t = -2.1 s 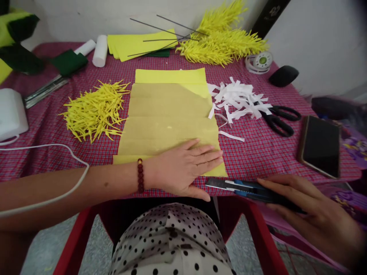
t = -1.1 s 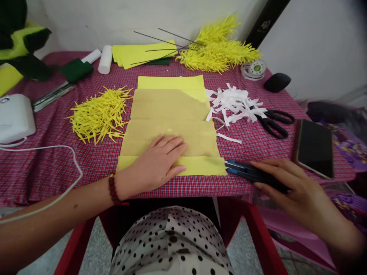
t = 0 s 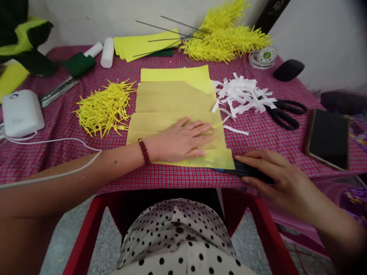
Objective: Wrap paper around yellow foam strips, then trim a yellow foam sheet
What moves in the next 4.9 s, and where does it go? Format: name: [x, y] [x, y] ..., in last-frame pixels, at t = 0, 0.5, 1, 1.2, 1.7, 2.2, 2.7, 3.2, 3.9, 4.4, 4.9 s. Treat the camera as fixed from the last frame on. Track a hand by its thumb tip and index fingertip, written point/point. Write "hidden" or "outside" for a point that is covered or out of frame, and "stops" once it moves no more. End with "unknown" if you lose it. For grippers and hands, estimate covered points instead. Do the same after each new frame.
blue and black utility knife: [244, 170] [245, 180] [237, 179] [239, 184] [231, 179] [233, 181] [218, 182] [218, 181] [207, 177] [207, 179] [202, 183]
left hand: [208, 156]/[216, 137] [205, 155]/[217, 139] [207, 154]/[216, 138] [206, 153]/[215, 137] [206, 153]/[215, 138] [210, 155]/[215, 135] [210, 153]/[215, 136] [192, 116]/[204, 119] [179, 150]/[189, 132] stops
right hand: [245, 175]/[234, 159] [251, 189]/[242, 168] [240, 186]/[232, 167] [248, 194]/[238, 174] [235, 187]/[228, 169] [238, 189]/[232, 171] [223, 191]/[217, 173] [227, 192]/[220, 176] [211, 183]/[205, 167] [211, 187]/[205, 171] [208, 193]/[202, 177]

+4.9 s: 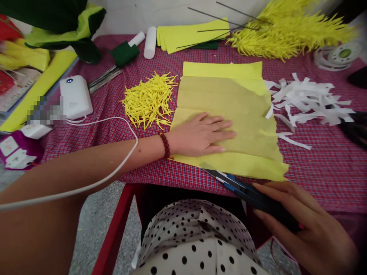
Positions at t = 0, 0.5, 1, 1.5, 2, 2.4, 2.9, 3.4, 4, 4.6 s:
blue and black utility knife: [249, 192] [233, 186] [237, 190] [223, 185] [220, 189] [212, 186] [210, 185] [255, 144] [299, 102] [310, 111]
cut yellow strip: hidden hidden hidden hidden hidden hidden hidden [233, 163] [233, 163] [222, 161]
left hand: [225, 151]/[236, 135] [225, 151]/[235, 134] [227, 148]/[231, 128] [227, 144]/[230, 127] [226, 144]/[229, 126] [227, 144]/[229, 127] [226, 144]/[230, 129] [223, 142]/[221, 129] [217, 137]/[210, 135] [224, 140]/[215, 135]
right hand: [257, 206]/[251, 186] [235, 196]/[232, 178] [240, 202]/[238, 181] [222, 192]/[219, 172] [225, 200]/[219, 181] [215, 196]/[209, 177] [213, 195]/[207, 176] unknown

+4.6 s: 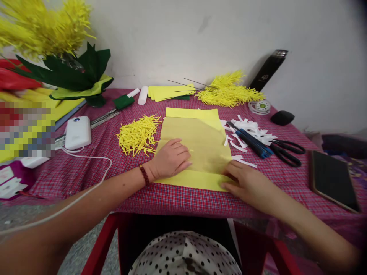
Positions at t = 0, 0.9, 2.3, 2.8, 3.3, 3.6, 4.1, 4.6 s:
cut yellow strip: [195, 180] [227, 125] [202, 100] stops
left hand: [193, 163]/[189, 159] [186, 132]/[188, 137] [193, 150]/[193, 147] [193, 149]/[194, 142] [179, 183]/[179, 187] [171, 182]/[176, 175] [165, 172]/[163, 178] [163, 173]/[163, 168]
right hand: [224, 180]/[223, 180] [248, 114]/[253, 115] [209, 130]/[206, 119] [213, 184]/[205, 181] [227, 189]/[220, 188] [240, 183]/[236, 184] [237, 176]/[237, 178] [238, 175]/[239, 169]

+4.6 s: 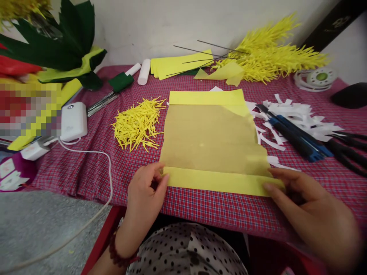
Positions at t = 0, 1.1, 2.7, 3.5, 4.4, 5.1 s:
large yellow sheet: [211, 141] [207, 140] [211, 141] [208, 140] [207, 146] [205, 146]
left hand: [164, 174]/[164, 168] [163, 174]/[164, 163] [160, 174]/[166, 163] [160, 175]/[167, 166] [154, 178]/[162, 169] [153, 180]/[165, 166]
right hand: [266, 184]/[266, 172] [272, 181]/[268, 170] [268, 184]/[269, 167] [271, 187]/[266, 170] [264, 195]/[260, 180] [261, 197]/[255, 194]

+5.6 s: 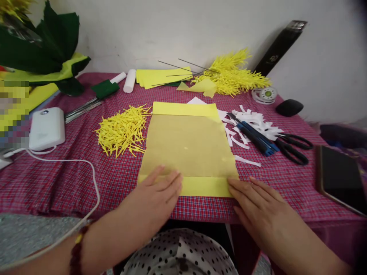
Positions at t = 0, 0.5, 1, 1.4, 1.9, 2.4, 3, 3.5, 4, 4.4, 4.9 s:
blue and black utility knife: [252, 134] [252, 134] [252, 134] [252, 134] [252, 134] [252, 134] [252, 134] [252, 134] [249, 131] [249, 131] [290, 141]
left hand: [168, 201]/[185, 191] [208, 218]/[205, 184] [223, 243]/[215, 192] [222, 242]/[216, 192] [222, 239]/[221, 196] [248, 246]/[228, 185] [182, 218]/[165, 178] [161, 210]/[149, 174] [198, 194]/[203, 183] [215, 182]/[220, 184] [217, 183]/[216, 191]
right hand: [237, 201]/[224, 192] [225, 215]/[215, 194] [230, 213]/[217, 194] [219, 209]/[212, 178] [211, 218]/[212, 182] [219, 213]/[213, 195] [211, 213]/[205, 186] [239, 214]/[234, 186] [249, 142]/[247, 134] [250, 137]/[251, 128] [292, 152]/[286, 135]

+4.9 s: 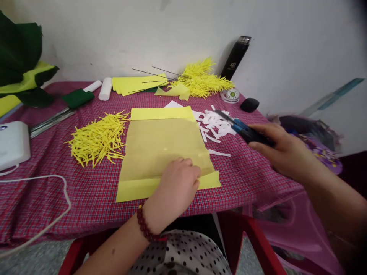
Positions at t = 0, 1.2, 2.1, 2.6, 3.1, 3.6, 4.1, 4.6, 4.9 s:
blue and black utility knife: [247, 132] [242, 182] [255, 197] [264, 193] [255, 182] [244, 180] [240, 186] [242, 189] [242, 189]
left hand: [195, 177]/[195, 185] [212, 190]/[216, 165] [205, 204]/[209, 172] [205, 186]/[201, 165] [198, 180]/[195, 181] [197, 181]/[204, 176] [199, 180]/[198, 184] [199, 175]/[194, 182] [207, 181]/[208, 167]
right hand: [249, 142]/[245, 128] [254, 185]/[240, 174] [268, 206]/[253, 188] [276, 205]/[262, 184] [266, 193]/[256, 175] [253, 187]/[241, 172] [250, 192]/[235, 178] stops

